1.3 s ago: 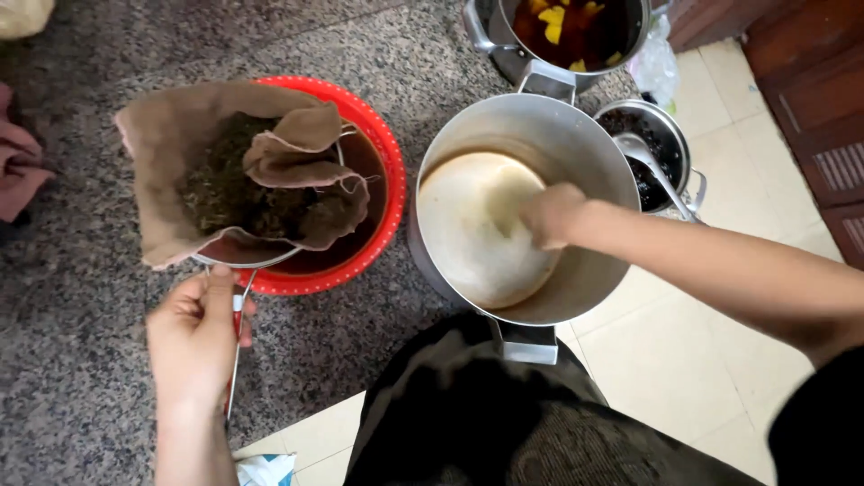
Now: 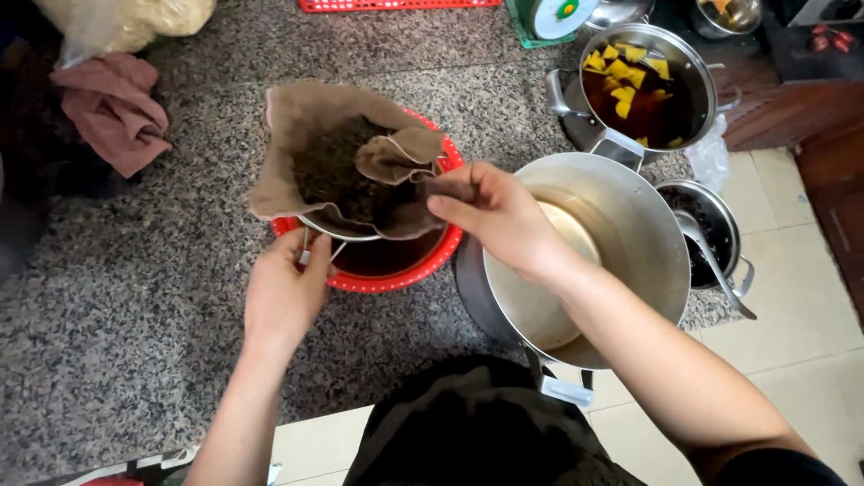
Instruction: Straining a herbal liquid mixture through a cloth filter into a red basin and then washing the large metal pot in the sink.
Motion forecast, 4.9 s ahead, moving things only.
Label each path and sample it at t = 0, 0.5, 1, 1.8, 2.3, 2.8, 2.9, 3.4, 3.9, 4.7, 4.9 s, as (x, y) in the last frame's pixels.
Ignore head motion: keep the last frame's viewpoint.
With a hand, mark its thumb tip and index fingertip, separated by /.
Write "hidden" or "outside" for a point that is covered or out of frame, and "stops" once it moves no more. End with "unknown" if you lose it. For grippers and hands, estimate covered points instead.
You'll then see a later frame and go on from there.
brown cloth filter with herbs: (348, 159) (357, 166) (355, 166) (369, 167) (361, 198) (373, 178) (375, 178) (339, 195) (349, 187) (346, 139) (346, 136)
metal mesh strainer with handle: (358, 196) (376, 193) (380, 193) (389, 207) (385, 219) (389, 218) (390, 221) (390, 205) (379, 190) (376, 158) (372, 157)
left hand: (325, 239)/(327, 242) (344, 248)/(334, 241) (343, 253)/(344, 256) (348, 259)/(343, 254) (330, 241)/(318, 283) (313, 236)/(303, 282) (314, 235)/(302, 277) (320, 242)/(310, 266) (308, 210)/(303, 246) (311, 168)/(310, 206) (309, 168)/(309, 205)
right hand: (436, 203)/(434, 188) (351, 124)/(355, 93) (356, 125)/(350, 86) (400, 110)/(404, 79) (305, 136)/(292, 114) (441, 117)/(404, 150) (427, 124)/(388, 133) (370, 263)/(340, 219) (360, 255)/(318, 203) (335, 154)/(341, 125) (327, 138)/(347, 120)

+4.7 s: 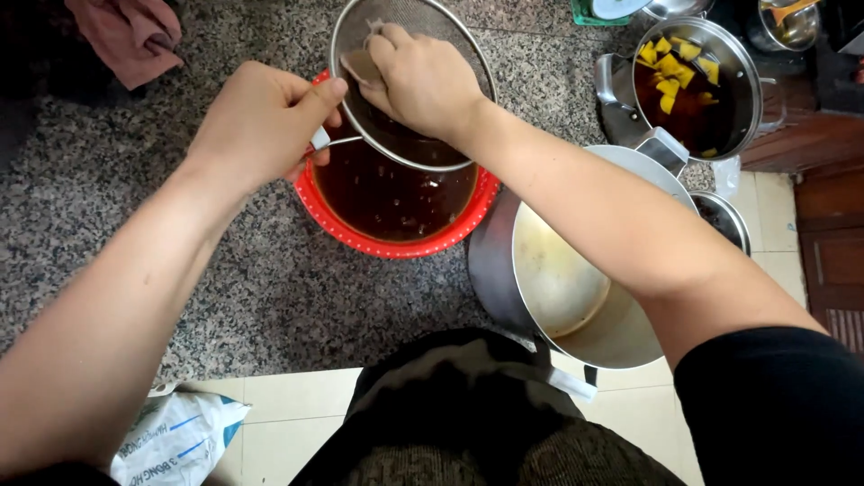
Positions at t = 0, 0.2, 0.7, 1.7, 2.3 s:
brown cloth filter with herbs: (378, 68) (379, 65) (365, 36) (374, 103) (380, 98)
metal mesh strainer with handle: (412, 88) (408, 85) (390, 76) (397, 102) (402, 99)
left hand: (341, 86)/(333, 130) (340, 85)/(332, 129) (317, 90)/(312, 128) (337, 139)/(328, 170) (341, 138)/(332, 165)
right hand: (363, 82)/(376, 51) (359, 63)/(381, 48) (353, 51)/(374, 4) (353, 116)/(361, 94) (346, 67)/(365, 76)

